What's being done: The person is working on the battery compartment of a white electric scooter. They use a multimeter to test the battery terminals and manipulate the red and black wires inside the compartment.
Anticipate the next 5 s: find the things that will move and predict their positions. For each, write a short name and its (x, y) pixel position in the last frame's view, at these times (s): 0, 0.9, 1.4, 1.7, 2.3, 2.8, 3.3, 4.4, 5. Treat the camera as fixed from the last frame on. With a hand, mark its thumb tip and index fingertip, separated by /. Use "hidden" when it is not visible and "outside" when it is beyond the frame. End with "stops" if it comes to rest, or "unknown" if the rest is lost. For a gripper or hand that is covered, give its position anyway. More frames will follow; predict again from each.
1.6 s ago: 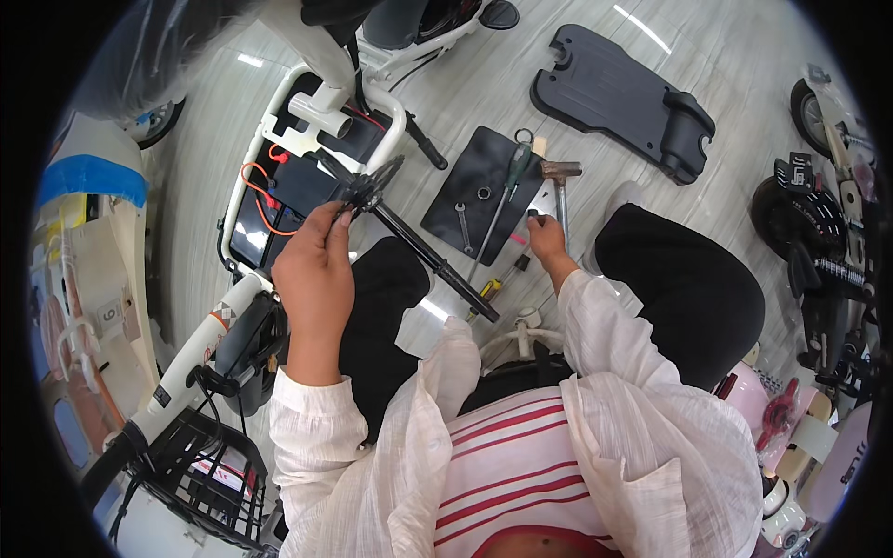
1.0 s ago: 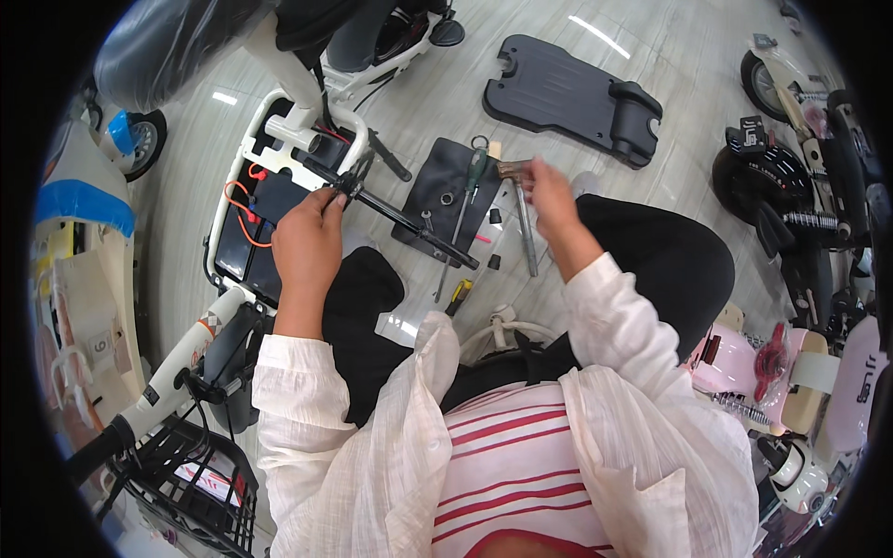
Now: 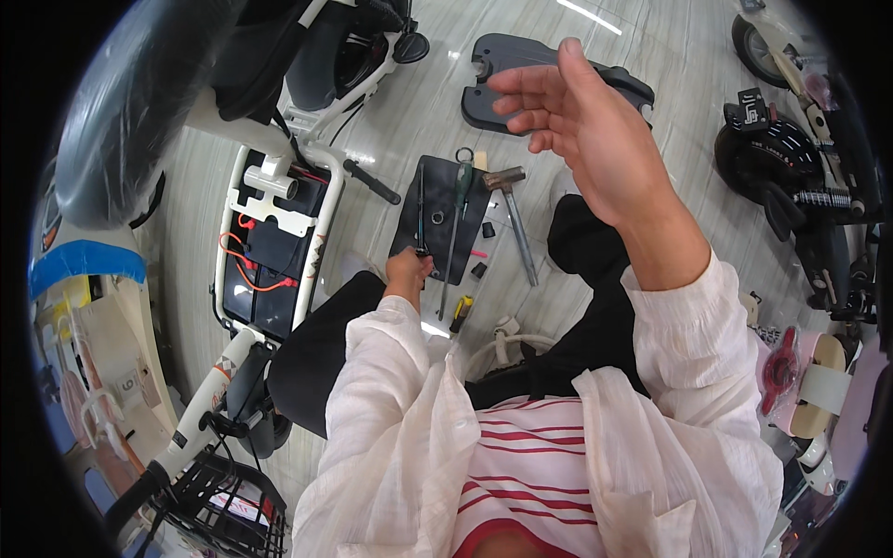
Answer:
black crank axle with sprocket: (421, 223) (423, 171) (400, 197) (398, 224) (328, 244) (315, 239) (300, 227) (329, 201) (344, 179)
black metal bearing cup: (438, 218) (438, 218) (438, 218) (438, 218) (438, 218) (422, 189) (399, 147) (404, 150) (359, 154)
left hand: (410, 244)/(418, 249) (407, 198)/(413, 202) (382, 233)/(386, 235) (381, 256)/(385, 258) (284, 301)/(292, 295) (269, 294)/(278, 291) (266, 278)/(276, 279) (297, 237)/(310, 241) (301, 237)/(316, 234)
right hand: (571, 48)/(498, 87) (567, 28)/(500, 72) (540, 29)/(482, 69) (508, 34)/(481, 67) (456, 221)/(455, 203) (447, 220)/(441, 213) (401, 160)/(404, 135) (436, 161)/(397, 118) (419, 109)/(459, 6)

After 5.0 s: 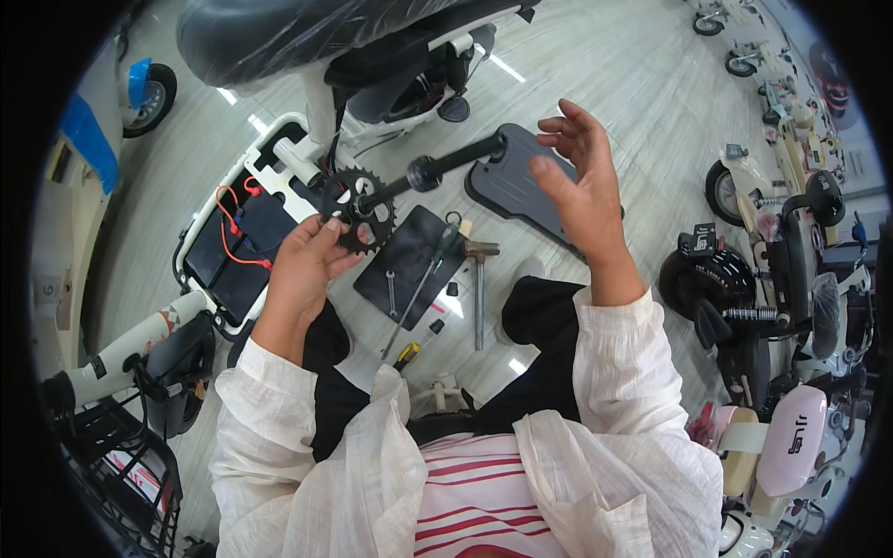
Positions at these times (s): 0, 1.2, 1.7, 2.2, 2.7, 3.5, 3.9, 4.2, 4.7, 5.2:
black crank axle with sprocket: (398, 187) (337, 191) (364, 222) (364, 233) (359, 236) (370, 213) (403, 197) (413, 198) (427, 216) (425, 225)
black metal bearing cup: (424, 173) (364, 166) (381, 192) (382, 200) (381, 203) (406, 174) (464, 179) (491, 179) (498, 188) (471, 206)
left hand: (336, 218)/(348, 222) (302, 238)/(302, 215) (304, 267)/(305, 239) (304, 267)/(301, 242) (305, 270)/(299, 247) (320, 251)/(319, 229) (353, 236)/(357, 226) (367, 231)/(370, 222) (390, 239)/(393, 236) (388, 249)/(389, 242)
right hand: (524, 163)/(561, 109) (474, 252)/(481, 251) (438, 270)/(445, 262) (450, 228)/(460, 227) (453, 221)/(460, 213) (473, 178)/(479, 178) (603, 165)/(549, 170) (601, 162)/(530, 176) (604, 139)/(551, 152) (563, 143)/(524, 160)

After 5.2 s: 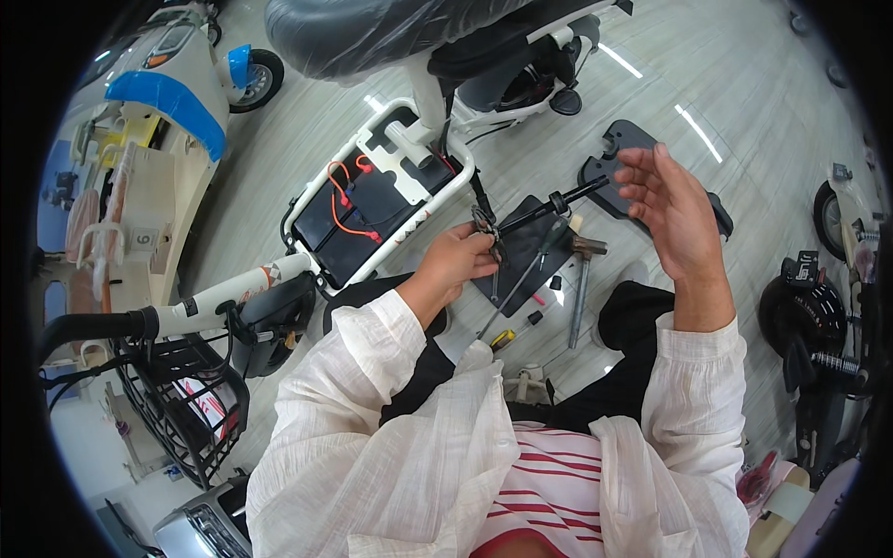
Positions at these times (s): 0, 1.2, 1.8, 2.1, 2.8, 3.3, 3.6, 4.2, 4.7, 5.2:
black crank axle with sprocket: (530, 216) (521, 216) (519, 216) (521, 210) (535, 167) (546, 170) (562, 182) stops
black metal bearing cup: (557, 202) (548, 202) (547, 201) (542, 196) (552, 155) (562, 160) (574, 162) stops
left hand: (491, 235)/(493, 229) (481, 236)/(484, 228) (481, 235)/(485, 229) (488, 235)/(491, 233) (523, 176)/(518, 177) (531, 177)/(526, 179) (532, 160)/(528, 168) (362, 181)/(377, 176) (366, 182)/(379, 178) (319, 182)/(333, 175)
right hand: (661, 144)/(624, 160) (650, 145)/(614, 159) (652, 148)/(619, 161) (661, 148)/(628, 158) (735, 174)/(698, 176) (757, 181)/(691, 171) (738, 167)/(660, 158) (635, 140)/(620, 169) (605, 148)/(590, 163) (622, 144)/(604, 142)

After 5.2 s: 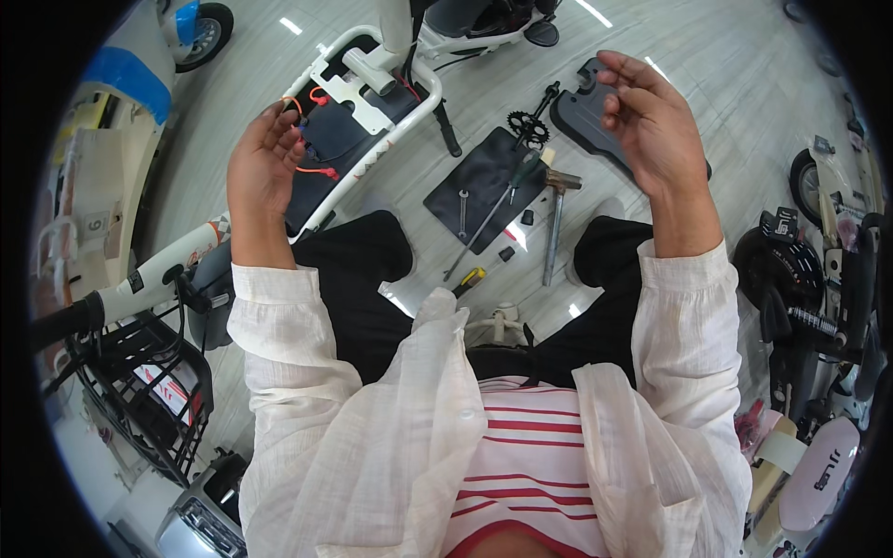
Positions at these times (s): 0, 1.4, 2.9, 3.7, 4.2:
orange battery wire with red caps: (304, 170) (290, 160) stops
left hand: (267, 112)/(282, 106) (333, 179)/(327, 174) (336, 177)/(328, 173) (336, 175)/(329, 173) (343, 186)/(335, 169)
right hand: (624, 63)/(600, 61) (602, 53)/(580, 60) (532, 40)/(515, 55) (526, 43)/(510, 58) (520, 45)/(506, 60)

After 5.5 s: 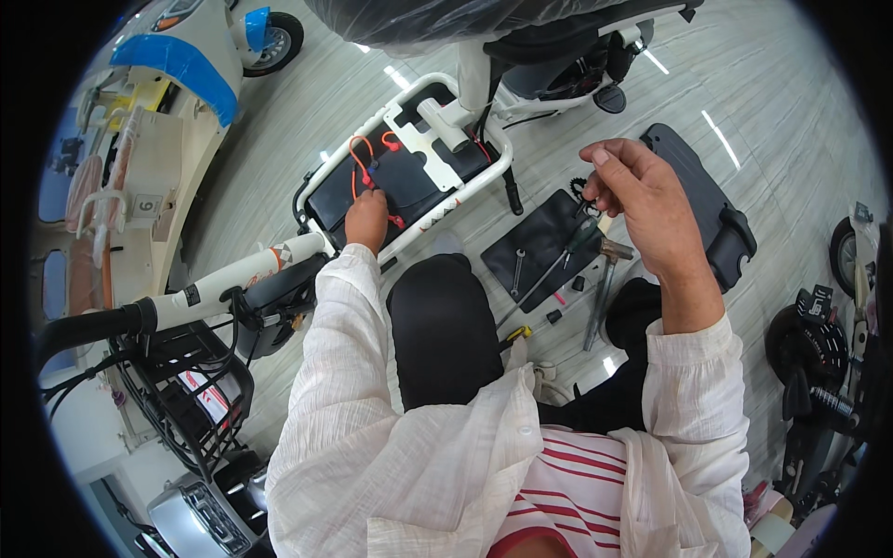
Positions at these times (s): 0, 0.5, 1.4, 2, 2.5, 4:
orange battery wire with red caps: (356, 193) (356, 188) (367, 209) (371, 213) (367, 214) (357, 203)
left hand: (379, 204)/(379, 196) (380, 201)/(374, 188) (370, 186)/(362, 186) (365, 185)/(363, 175) (368, 184)/(362, 169) (350, 166)/(345, 165)
right hand: (597, 152)/(585, 158) (597, 150)/(583, 158) (582, 154)/(574, 163) (573, 151)/(567, 161) (570, 151)/(566, 159) (565, 157)/(564, 167)

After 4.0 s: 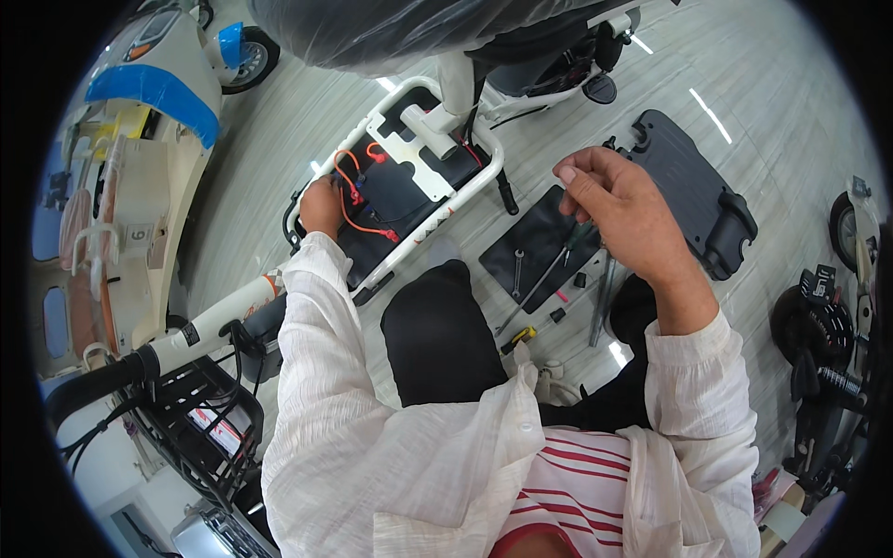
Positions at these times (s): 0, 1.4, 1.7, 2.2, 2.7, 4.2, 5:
orange battery wire with red caps: (346, 219) (346, 219) (346, 219) (350, 223) (357, 227) (374, 230) (385, 203)
left hand: (335, 182)/(330, 180) (335, 179)/(330, 172) (333, 168)/(327, 171) (353, 179)/(350, 173) (363, 180)/(355, 175) (364, 203)/(358, 181) (368, 168)/(372, 158)
right hand: (561, 168)/(559, 175) (542, 202)/(543, 203) (543, 204)/(546, 204) (543, 208)/(550, 208) (554, 215)/(561, 212) (544, 239)/(556, 223) (551, 241)/(570, 228)

